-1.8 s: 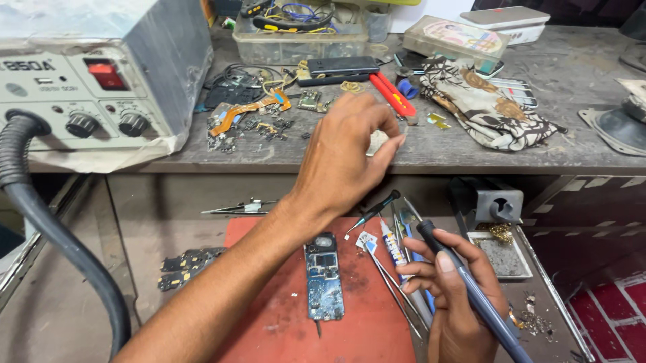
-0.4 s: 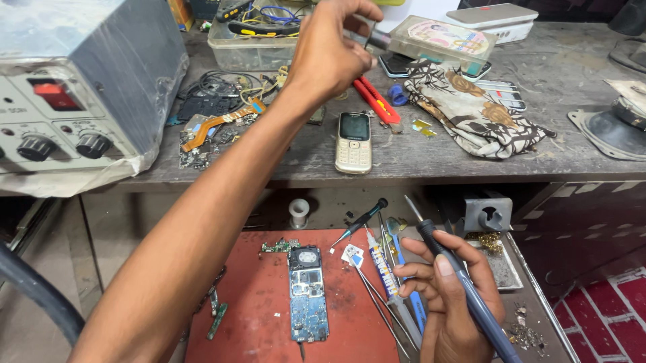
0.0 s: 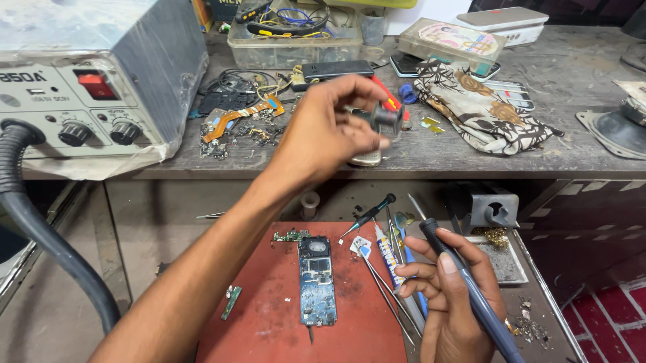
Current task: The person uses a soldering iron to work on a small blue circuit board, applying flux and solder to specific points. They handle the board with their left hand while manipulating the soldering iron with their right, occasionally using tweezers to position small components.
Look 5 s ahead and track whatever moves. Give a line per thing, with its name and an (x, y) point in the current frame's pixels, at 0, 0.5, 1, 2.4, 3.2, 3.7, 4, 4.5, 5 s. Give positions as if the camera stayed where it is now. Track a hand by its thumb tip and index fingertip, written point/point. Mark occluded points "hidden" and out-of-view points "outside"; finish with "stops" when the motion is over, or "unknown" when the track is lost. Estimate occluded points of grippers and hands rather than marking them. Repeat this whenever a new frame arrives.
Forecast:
blue-grey soldering iron: (466, 282) (466, 292) (455, 289) (442, 292) (437, 286) (438, 290) (441, 295) stops
dark grey wire spool: (380, 121) (373, 204) (370, 241) (352, 250) (353, 253) (351, 253) (352, 254) (348, 253) (344, 251)
left hand: (384, 145)/(386, 104) (383, 227)/(380, 204) (377, 263)/(383, 247) (373, 266)/(375, 265) (374, 269)/(370, 270) (371, 267)/(368, 271) (372, 270)/(367, 272) (369, 270)/(366, 271) (366, 267)/(364, 266)
right hand: (449, 259)/(442, 234) (446, 261)/(436, 241) (409, 266)/(428, 245) (389, 263)/(413, 252) (389, 266)/(411, 255) (388, 265)/(411, 255) (388, 266)/(411, 255) (388, 267)/(411, 256) (394, 264)/(417, 253)

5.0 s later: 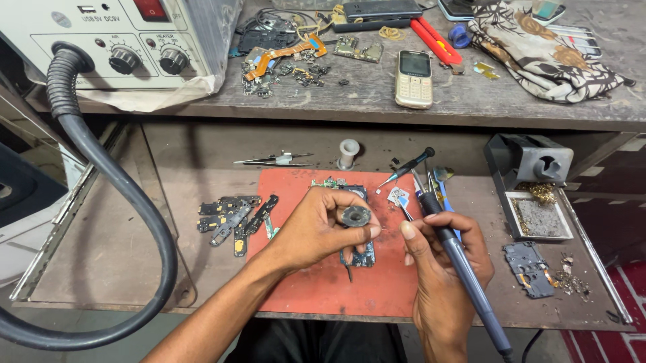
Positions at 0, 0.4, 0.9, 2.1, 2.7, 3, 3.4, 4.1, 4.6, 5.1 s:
blue-grey soldering iron: (457, 258) (451, 257) (446, 256) stops
right hand: (406, 229)/(430, 218) (396, 231)/(420, 216) (397, 230)/(415, 218) (392, 231)/(412, 219) (390, 232)/(411, 220) (390, 231)/(410, 219) (392, 230)/(411, 219) (393, 230)/(411, 219) (400, 229)/(419, 218) (393, 232)/(416, 218)

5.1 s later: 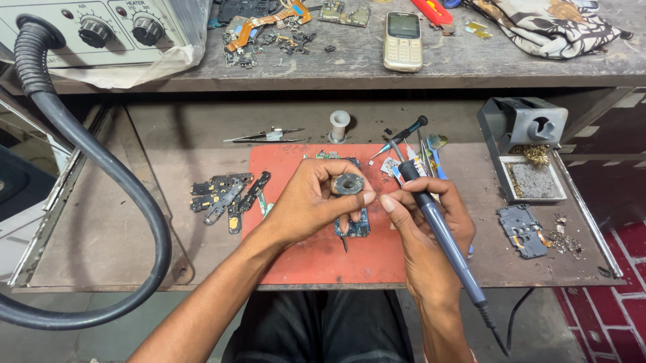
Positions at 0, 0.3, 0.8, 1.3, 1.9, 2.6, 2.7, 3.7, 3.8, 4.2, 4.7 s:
blue-grey soldering iron: (437, 227) (434, 227) (441, 226) (487, 240) (495, 241) (522, 240) (525, 239) (518, 241) (508, 239) (466, 230) (469, 233)
dark grey wire spool: (348, 185) (350, 184) (349, 185) (346, 181) (356, 179) (357, 164) stops
flux paste tube: (416, 164) (416, 164) (416, 164) (416, 164) (416, 164) (416, 164) (416, 164) (416, 164) (416, 164) (430, 180) (433, 182)
left hand: (371, 196)/(366, 199) (372, 197)/(370, 198) (372, 197)/(370, 200) (372, 192)/(368, 195) (380, 190)/(378, 189) (375, 176)/(377, 172) (374, 169)/(371, 169) (371, 162)/(370, 165) stops
right hand: (385, 201)/(408, 186) (384, 200)/(402, 188) (394, 198)/(413, 186) (475, 198)/(465, 191) (488, 203)/(477, 187) (500, 197)/(491, 190) (503, 196)/(495, 190) (493, 194)/(486, 181) (476, 192)/(473, 176) (431, 215)/(449, 180) (435, 214)/(450, 182)

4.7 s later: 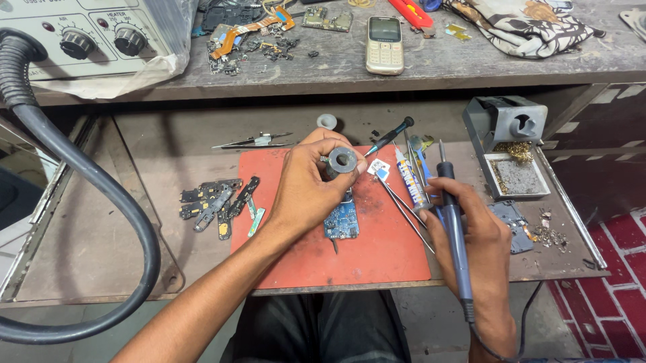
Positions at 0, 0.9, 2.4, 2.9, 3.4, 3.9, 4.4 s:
blue-grey soldering iron: (454, 229) (460, 219) (530, 244) stops
dark grey wire spool: (341, 160) (342, 167) (342, 176) stops
flux paste tube: (410, 179) (423, 175) (444, 231) stops
left hand: (361, 165)/(358, 164) (364, 169)/(361, 172) (365, 192)/(371, 184) (367, 192)/(370, 188) stops
right hand: (421, 212)/(434, 180) (429, 200)/(445, 171) (484, 244)/(493, 205) stops

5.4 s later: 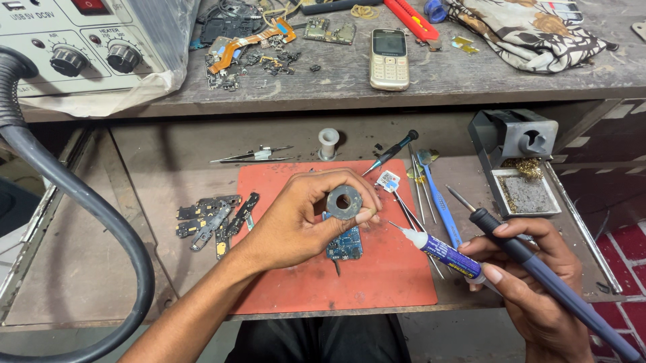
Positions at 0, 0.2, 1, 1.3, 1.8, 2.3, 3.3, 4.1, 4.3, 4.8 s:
blue-grey soldering iron: (540, 271) (540, 271) (539, 271) (539, 271) (539, 270) (538, 270) (537, 268) (514, 261) (509, 260) (551, 285)
flux paste tube: (450, 256) (450, 256) (449, 254) (450, 253) (450, 254) (450, 255) (450, 253) (476, 208) stops
right hand: (491, 267)/(500, 228) (490, 267)/(500, 228) (491, 267)/(501, 227) (492, 265)/(501, 227) (492, 265)/(502, 227) (492, 265)/(501, 227) (493, 264)/(501, 226) (485, 235)/(502, 206) (478, 233)/(496, 205) (523, 250)/(524, 228)

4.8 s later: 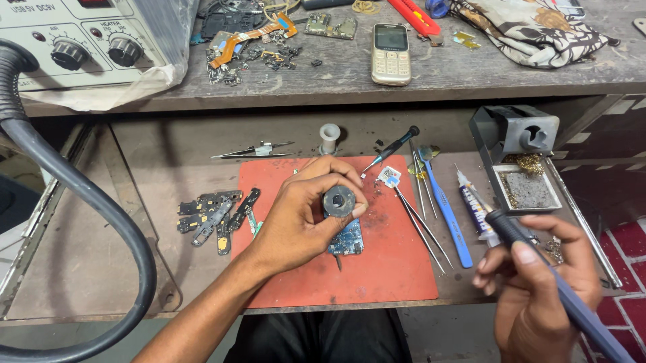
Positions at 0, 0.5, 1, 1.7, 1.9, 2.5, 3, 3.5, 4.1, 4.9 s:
blue-grey soldering iron: (553, 281) (532, 284) (489, 290) (479, 294) stops
dark grey wire spool: (338, 202) (359, 228) (365, 222) (370, 227) (368, 226) stops
left hand: (357, 212)/(360, 208) (353, 235)/(367, 226) (349, 230)/(364, 216) (347, 235)/(371, 218) (347, 235)/(373, 217) (345, 235)/(370, 219) (345, 235)/(371, 216) (346, 235)/(371, 216) (346, 235)/(370, 217) (346, 235)/(366, 222)
right hand: (526, 246)/(526, 224) (491, 253)/(484, 245) (445, 265)/(455, 248) (435, 275)/(444, 260) stops

